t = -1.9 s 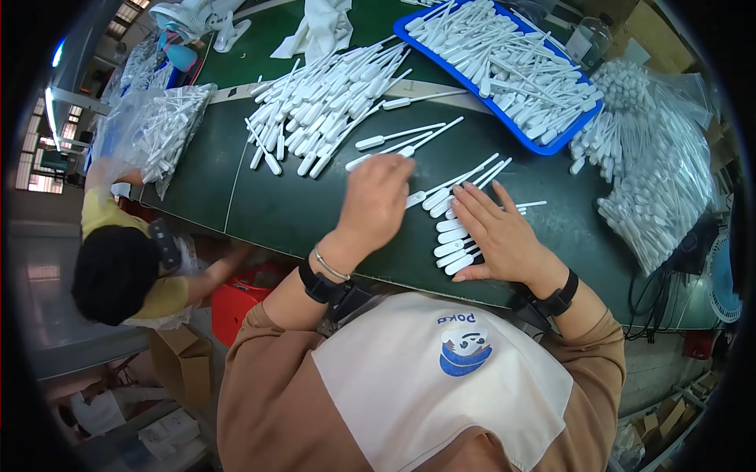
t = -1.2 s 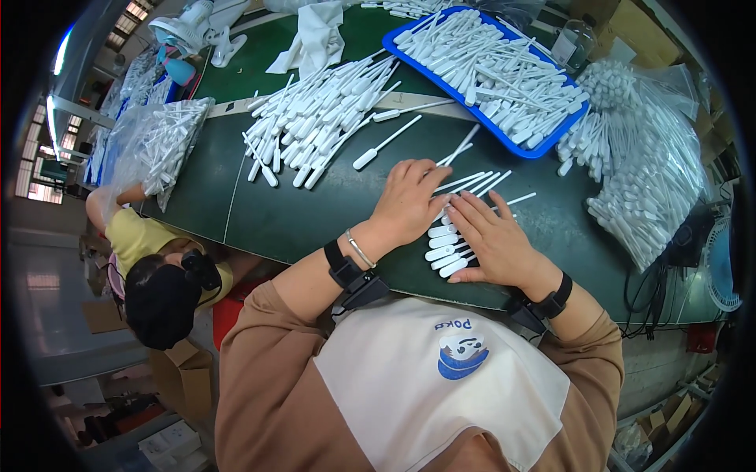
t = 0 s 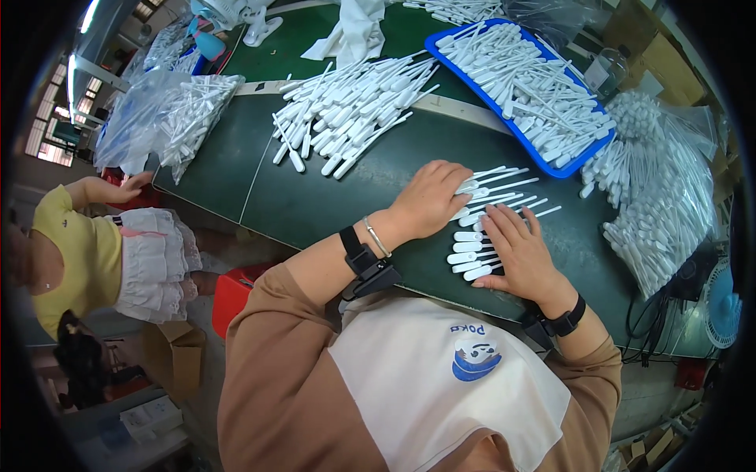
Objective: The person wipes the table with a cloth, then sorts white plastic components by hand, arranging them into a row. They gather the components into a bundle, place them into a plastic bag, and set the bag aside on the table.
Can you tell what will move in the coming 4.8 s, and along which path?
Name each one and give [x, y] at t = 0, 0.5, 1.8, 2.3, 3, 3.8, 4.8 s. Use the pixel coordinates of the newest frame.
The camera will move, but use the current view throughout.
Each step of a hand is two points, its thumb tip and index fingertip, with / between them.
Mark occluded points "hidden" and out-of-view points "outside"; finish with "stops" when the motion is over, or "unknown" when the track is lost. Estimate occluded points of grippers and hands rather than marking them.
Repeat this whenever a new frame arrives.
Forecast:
left hand: [463, 199]/[467, 175] [349, 179]/[339, 168] [388, 212]/[386, 194] [436, 195]/[440, 177] [394, 146]/[392, 123] [451, 168]/[450, 157] [418, 107]/[413, 101]

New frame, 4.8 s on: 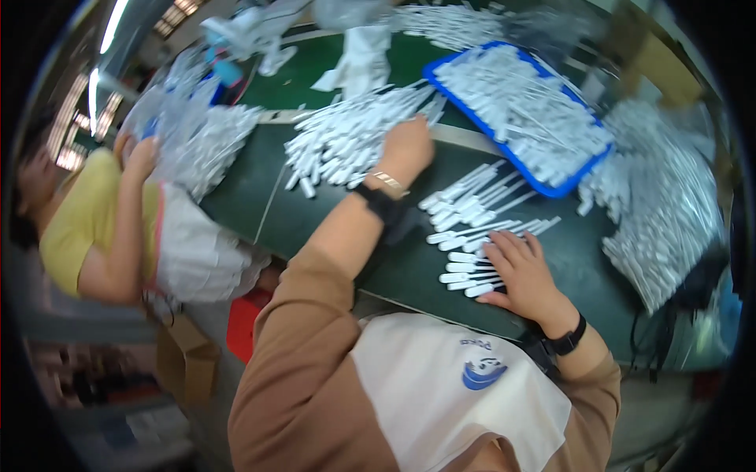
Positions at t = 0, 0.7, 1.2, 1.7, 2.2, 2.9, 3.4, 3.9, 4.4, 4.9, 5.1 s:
bundle of white plastic droppers: [472, 228] [472, 228] [472, 228] [486, 234] [489, 238] [508, 256] [518, 259] [522, 257] stops
left hand: [423, 135]/[419, 129] [414, 164]/[407, 154] [421, 187]/[415, 177] [475, 222]/[475, 180] [490, 244]/[490, 199] [498, 252]/[501, 215] [499, 282]/[517, 205] [500, 278]/[519, 219] [498, 284]/[521, 220] [499, 277]/[515, 213] [501, 277]/[517, 212]

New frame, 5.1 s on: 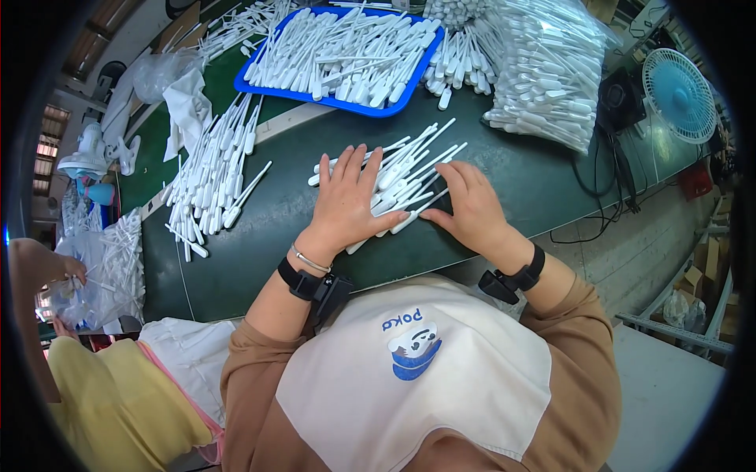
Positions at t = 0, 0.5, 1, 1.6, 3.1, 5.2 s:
bundle of white plastic droppers: [389, 185] [390, 185] [382, 190] [377, 195] [339, 210] [357, 116]
left hand: [402, 218]/[376, 150] [408, 231]/[376, 156] [407, 226]/[375, 154] [408, 222]/[379, 151] [358, 204]/[361, 188] [367, 120]/[346, 96]
right hand: [428, 214]/[437, 166] [446, 150]/[449, 110] [430, 162]/[435, 124] [419, 161]/[415, 130] [442, 208]/[443, 182] [373, 189]/[355, 135]

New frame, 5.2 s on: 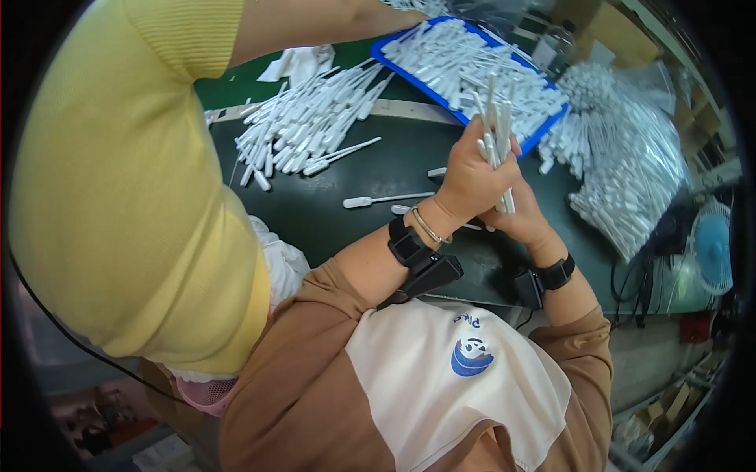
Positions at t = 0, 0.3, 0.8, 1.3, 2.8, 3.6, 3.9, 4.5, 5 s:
bundle of white plastic droppers: [497, 147] [498, 134] [463, 137] [466, 153] [478, 161] [445, 149] [458, 150] [483, 163] [343, 123]
left hand: [509, 157]/[505, 129] [520, 142]/[514, 113] [484, 149]/[474, 107] [484, 170]/[469, 114] [498, 186]/[492, 150] [464, 141]/[449, 107] [474, 145]/[466, 124] [497, 165]/[492, 148] [328, 98]/[326, 96]
right hand: [476, 212]/[477, 158] [489, 205]/[497, 153] [446, 198]/[461, 141] [454, 209]/[465, 147] [454, 183]/[479, 134] [444, 191]/[477, 135] [453, 194]/[489, 139] [474, 202]/[494, 170] [434, 225]/[433, 214]

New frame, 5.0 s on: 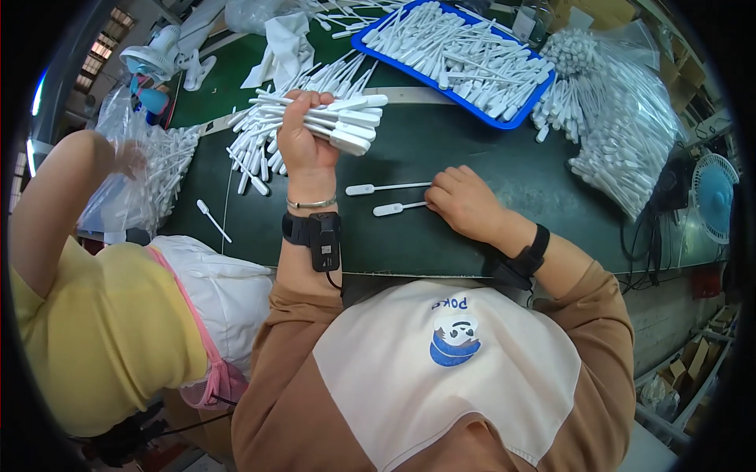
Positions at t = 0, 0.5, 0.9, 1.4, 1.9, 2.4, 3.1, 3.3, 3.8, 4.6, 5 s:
bundle of white plastic droppers: [325, 119] [353, 135] [438, 156] [475, 161] [474, 171] [480, 174] [471, 182] [477, 182] [475, 187] [472, 168] [470, 160]
clear zip bag partly filled with droppers: [572, 52] [572, 52] [572, 52] [572, 52] [572, 52] [572, 52] [585, 49] [581, 46] [582, 30] [614, 42] [618, 130]
pair of white plastic droppers: [396, 197] [401, 188] [483, 171] hidden hidden hidden hidden hidden hidden hidden hidden
left hand: [306, 97]/[303, 95] [349, 112]/[346, 106] [454, 153]/[455, 141] [491, 165]/[493, 147] [493, 176]/[492, 150] [497, 181]/[493, 136] [482, 190]/[483, 178] [488, 194]/[489, 180] [484, 202]/[487, 185] [485, 175]/[483, 170] [482, 164]/[480, 160]
right hand: [433, 208]/[431, 197] [446, 192]/[444, 185] [514, 163]/[520, 159] [488, 151]/[487, 150] [472, 213]/[485, 165] [464, 218]/[489, 172] [627, 41]/[637, 47] [621, 21]/[628, 31] outside unknown

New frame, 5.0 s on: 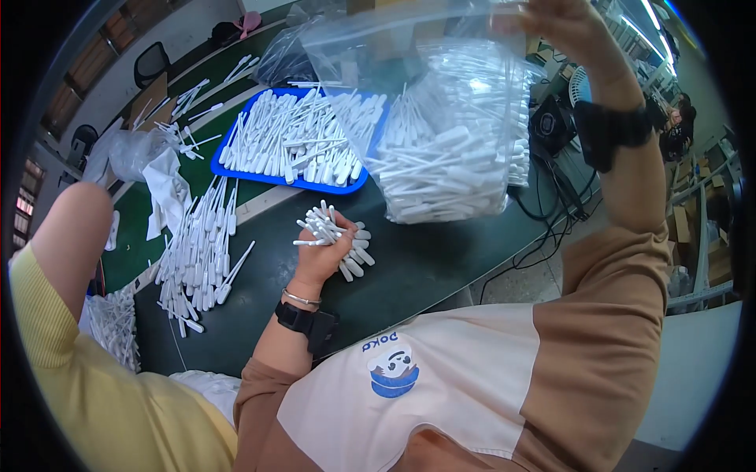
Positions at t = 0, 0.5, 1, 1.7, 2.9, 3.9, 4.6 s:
bundle of white plastic droppers: [335, 238] [329, 241] [309, 230] [505, 37] [481, 150] [464, 168] [464, 168]
clear zip bag partly filled with droppers: [437, 142] [458, 147] [467, 151] [470, 160] [483, 165] [477, 160] [470, 165]
left hand: [351, 233]/[349, 229] [341, 232]/[337, 227] [311, 215]/[306, 206] [531, 52]/[524, 50] [466, 168]/[462, 152] [421, 109]/[425, 104] [458, 63]/[453, 55]
right hand: [520, 25]/[504, 15] [545, 86]/[539, 80] [524, 108]/[518, 88] [518, 133]/[517, 119] [545, 115]/[559, 109] [563, 110]/[572, 108] [524, 135]/[512, 118]

